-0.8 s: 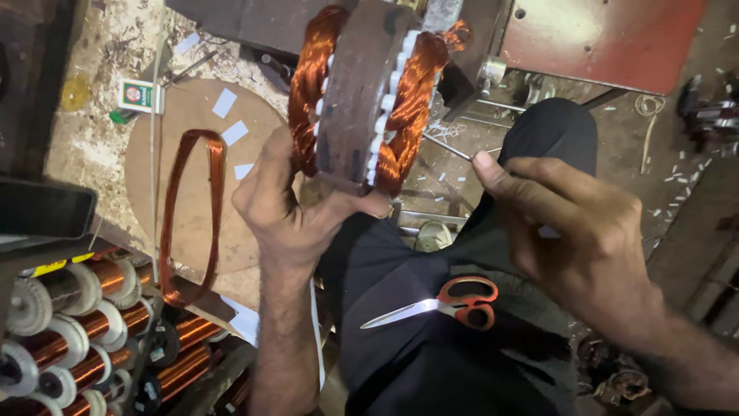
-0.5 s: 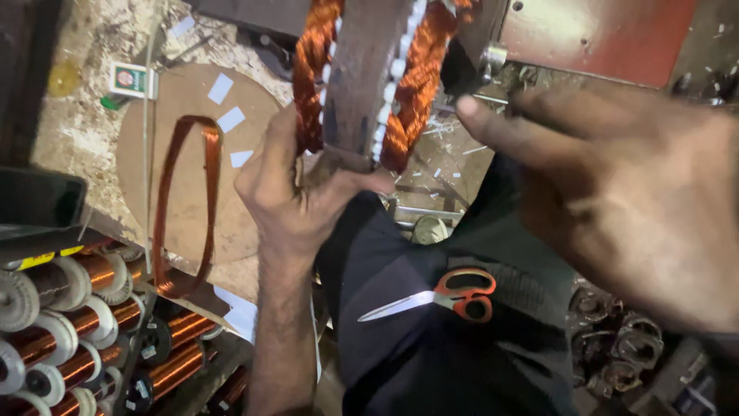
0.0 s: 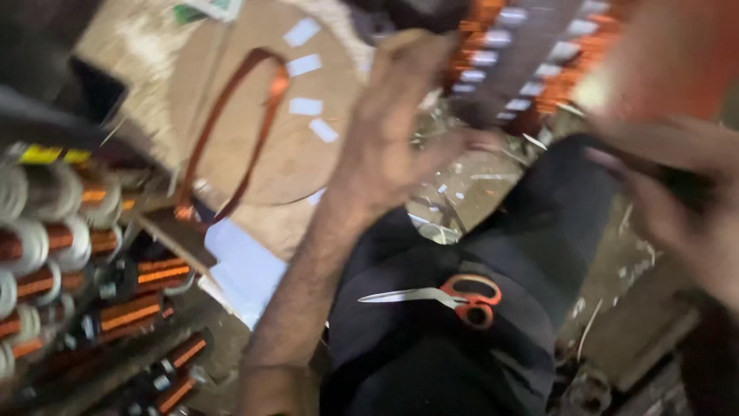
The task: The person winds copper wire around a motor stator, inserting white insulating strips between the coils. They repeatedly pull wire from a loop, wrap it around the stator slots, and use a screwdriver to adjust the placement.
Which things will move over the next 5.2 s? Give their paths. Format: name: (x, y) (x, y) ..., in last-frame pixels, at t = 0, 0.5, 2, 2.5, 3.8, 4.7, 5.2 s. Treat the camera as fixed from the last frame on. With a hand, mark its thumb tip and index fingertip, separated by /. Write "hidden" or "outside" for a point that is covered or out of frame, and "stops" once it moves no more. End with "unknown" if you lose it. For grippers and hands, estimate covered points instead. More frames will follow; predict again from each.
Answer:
copper wire loop: (233, 136) (228, 119) (357, 280) (392, 297) (617, 321) (622, 208) (629, 256)
green-handled screwdriver: (635, 158) (391, 157) hidden hidden hidden hidden hidden
left hand: (478, 148)/(459, 51) (200, 171)/(183, 150) (278, 270)/(272, 266) (314, 282)/(311, 279) (536, 406)/(550, 385) (613, 364)/(627, 328) (647, 292)/(611, 200)
right hand: (575, 152)/(553, 109) (387, 162)/(380, 132) (368, 284)/(357, 256) (405, 315)/(411, 301) outside/(701, 287) (684, 292)/(649, 276) (738, 321)/(694, 313)

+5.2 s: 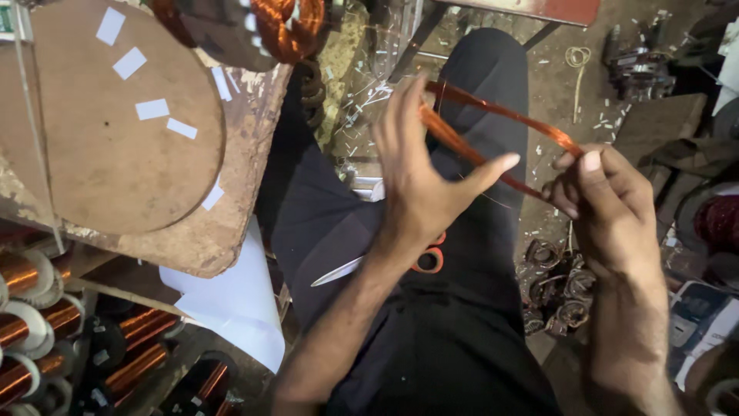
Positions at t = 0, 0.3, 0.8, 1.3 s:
copper wire loop: (502, 139) (509, 164) (416, 162) (416, 90)
left hand: (499, 164)/(423, 87) (424, 132)/(443, 110) (324, 258)/(349, 230) (302, 166)/(323, 193)
right hand: (592, 158)/(560, 167) (636, 170)/(602, 189) (508, 67)/(518, 57) (500, 116)/(468, 54)

